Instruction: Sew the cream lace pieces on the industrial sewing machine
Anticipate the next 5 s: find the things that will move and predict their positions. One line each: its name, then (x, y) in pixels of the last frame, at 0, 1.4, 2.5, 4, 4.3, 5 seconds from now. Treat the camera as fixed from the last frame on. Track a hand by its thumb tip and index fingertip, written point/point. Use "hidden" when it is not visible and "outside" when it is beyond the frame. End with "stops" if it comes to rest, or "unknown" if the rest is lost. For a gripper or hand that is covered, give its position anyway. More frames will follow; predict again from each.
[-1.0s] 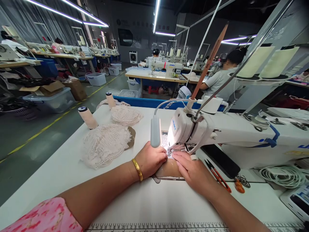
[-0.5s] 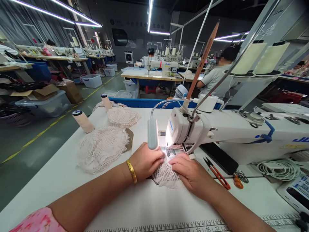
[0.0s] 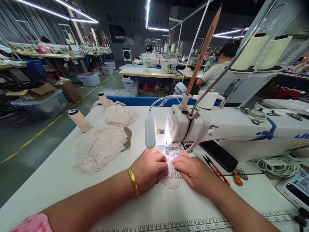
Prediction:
cream lace piece: (170, 171) (168, 155) (165, 146) (157, 175) (159, 174) (163, 172)
left hand: (167, 169)/(167, 170) (166, 170)/(165, 174) (162, 157)/(164, 151) unknown
right hand: (181, 165)/(174, 173) (180, 169)/(173, 173) (180, 159)/(170, 151) (168, 167)/(175, 174) (171, 165)/(170, 164) (172, 162)/(172, 166)

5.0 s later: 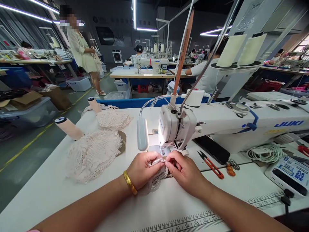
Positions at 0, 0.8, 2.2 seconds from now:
cream lace piece: (159, 173) (159, 177) (162, 165)
left hand: (163, 163)/(160, 168) (162, 161)/(153, 166) (161, 161)/(160, 164)

